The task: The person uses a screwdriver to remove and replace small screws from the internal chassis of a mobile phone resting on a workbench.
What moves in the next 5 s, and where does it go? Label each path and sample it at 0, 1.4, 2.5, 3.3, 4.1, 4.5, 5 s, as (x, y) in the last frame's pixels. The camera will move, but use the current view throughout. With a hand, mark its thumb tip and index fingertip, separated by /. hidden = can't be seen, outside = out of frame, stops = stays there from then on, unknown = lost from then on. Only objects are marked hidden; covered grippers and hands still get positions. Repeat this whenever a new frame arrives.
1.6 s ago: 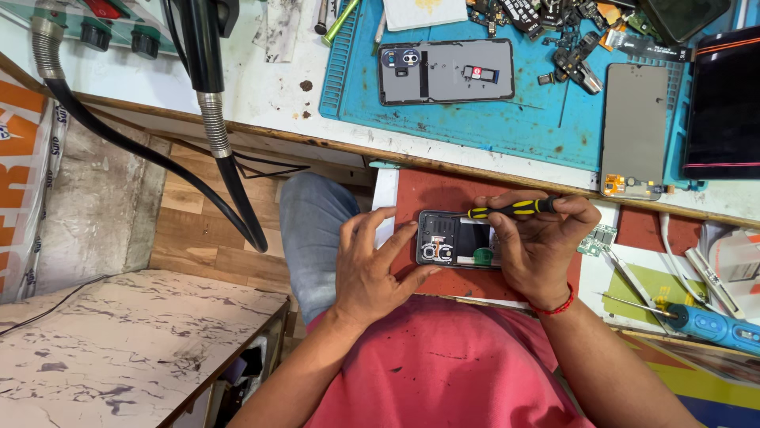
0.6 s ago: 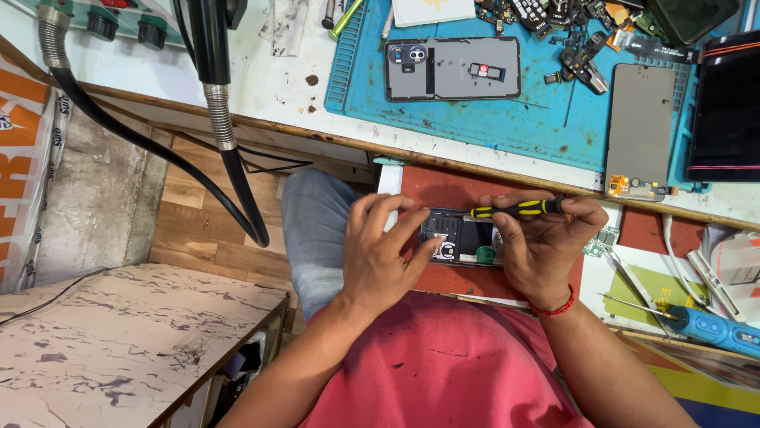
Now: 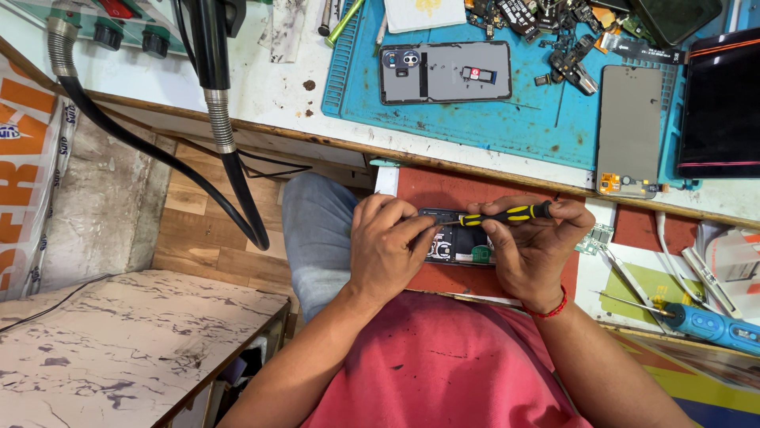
black and yellow screwdriver: (499, 216) (498, 217) hidden (482, 207) (458, 208) (446, 209) (447, 212)
left hand: (435, 230)/(430, 222) (437, 233)/(424, 219) (441, 269)/(411, 220) stops
right hand: (488, 223)/(539, 209) (483, 221)/(533, 217) (451, 215)/(454, 199) (484, 207)/(500, 201) (457, 219)/(460, 199) (458, 222)/(451, 201) (456, 219)/(449, 199)

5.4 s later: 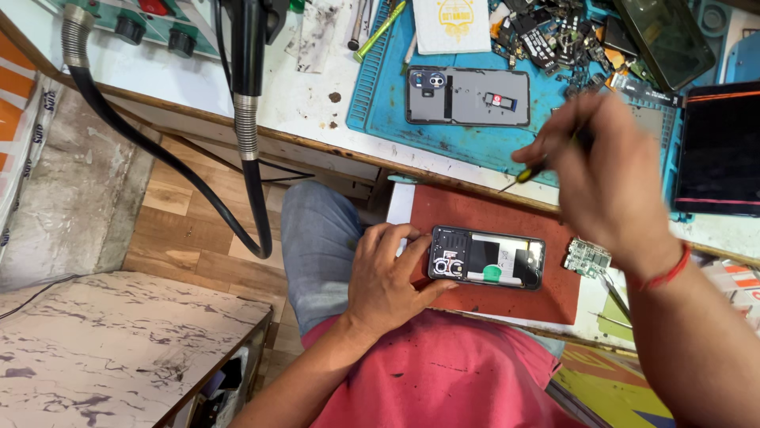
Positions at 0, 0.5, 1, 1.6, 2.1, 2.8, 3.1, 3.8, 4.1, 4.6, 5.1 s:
black and yellow screwdriver: (540, 165) hidden hidden hidden hidden (533, 340) (533, 320) (527, 262) (525, 262) (525, 263) (522, 272)
right hand: (540, 133)/(554, 128) (476, 86)/(478, 83) (468, 88)/(481, 90) (475, 277)/(480, 269) (472, 279)/(469, 265) (569, 303)/(576, 304) (526, 337)/(559, 289) (519, 266)/(574, 259) (515, 267)/(569, 259) (515, 266)/(569, 258) (506, 278)/(561, 277)

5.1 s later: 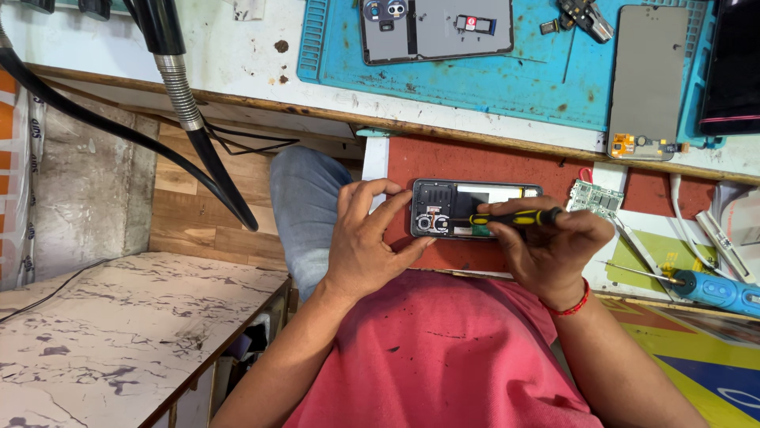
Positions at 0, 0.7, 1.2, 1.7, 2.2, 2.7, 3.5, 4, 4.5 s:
black and yellow screwdriver: (508, 219) (486, 223) (482, 221) (484, 219) (486, 220) (482, 225) hidden hidden hidden
right hand: (493, 228)/(549, 219) (477, 237)/(506, 227) (481, 233)/(514, 221) (482, 231)/(517, 221) (485, 230)/(522, 221) (478, 235)/(515, 228) (464, 237)/(467, 215) (486, 248)/(476, 216) (478, 241)/(475, 213)

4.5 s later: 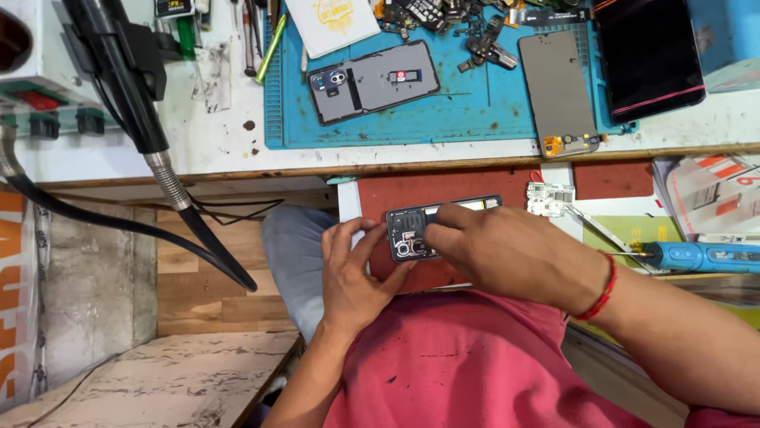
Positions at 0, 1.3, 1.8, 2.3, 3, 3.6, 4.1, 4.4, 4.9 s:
left hand: (409, 261)/(385, 225) (408, 264)/(383, 227) (409, 264)/(383, 228) (407, 267)/(383, 231) (404, 261)/(382, 229) (408, 264)/(386, 231) (408, 280)/(384, 248) (401, 282)/(375, 251) (407, 277)/(381, 240)
right hand: (444, 259)/(436, 234) (425, 90)/(427, 86) (413, 86)/(420, 84) (454, 139)/(463, 139) (508, 207)/(511, 204) (508, 207)/(501, 205) (498, 228)/(504, 220) (493, 224)/(492, 212) (498, 213)/(496, 202)

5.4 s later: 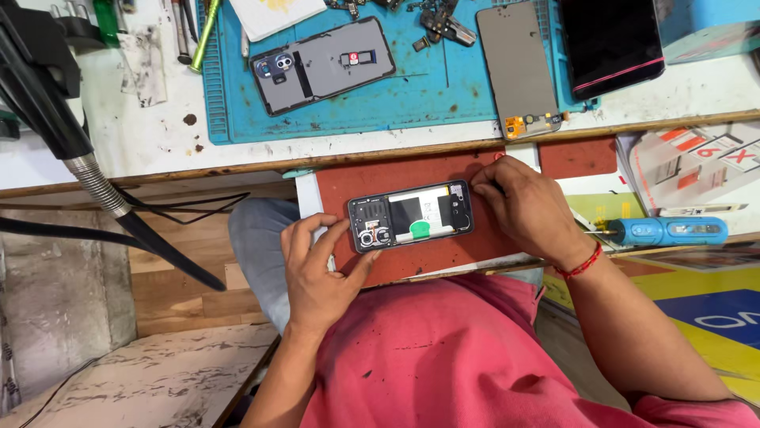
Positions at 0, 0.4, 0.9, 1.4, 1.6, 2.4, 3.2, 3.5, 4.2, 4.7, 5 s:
black and yellow screwdriver: hidden hidden hidden hidden hidden (493, 251) (533, 167) (529, 168) (527, 172) (517, 175) (496, 175)
right hand: (479, 186)/(482, 183) (473, 182)/(474, 179) (468, 183)/(471, 178) (477, 191)/(464, 179) (479, 191)/(468, 178) (493, 280)/(497, 224) (503, 170)/(565, 157) (500, 171)/(561, 157) (497, 175)/(556, 163) (481, 174)/(522, 159) (488, 192)/(503, 167)

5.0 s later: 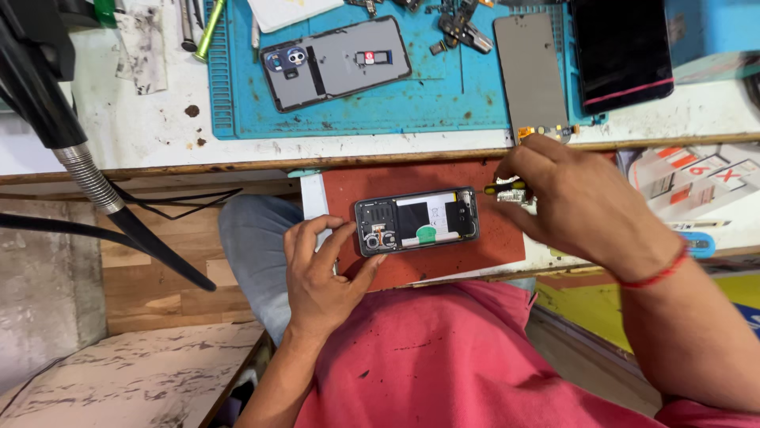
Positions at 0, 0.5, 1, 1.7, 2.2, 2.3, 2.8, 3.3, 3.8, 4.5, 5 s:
black and yellow screwdriver: (506, 187) (512, 187) (512, 178) (492, 56) hidden hidden hidden hidden hidden (556, 247) (543, 250)
right hand: (498, 203)/(513, 178) (487, 182)/(507, 172) (488, 181)/(508, 164) (473, 67)/(473, 48) (351, 54)/(356, 51) (352, 57)/(356, 54) (421, 128)/(433, 122) (482, 229)/(482, 221) (483, 229)/(478, 220) (567, 204)/(567, 203) (527, 259)/(578, 224)

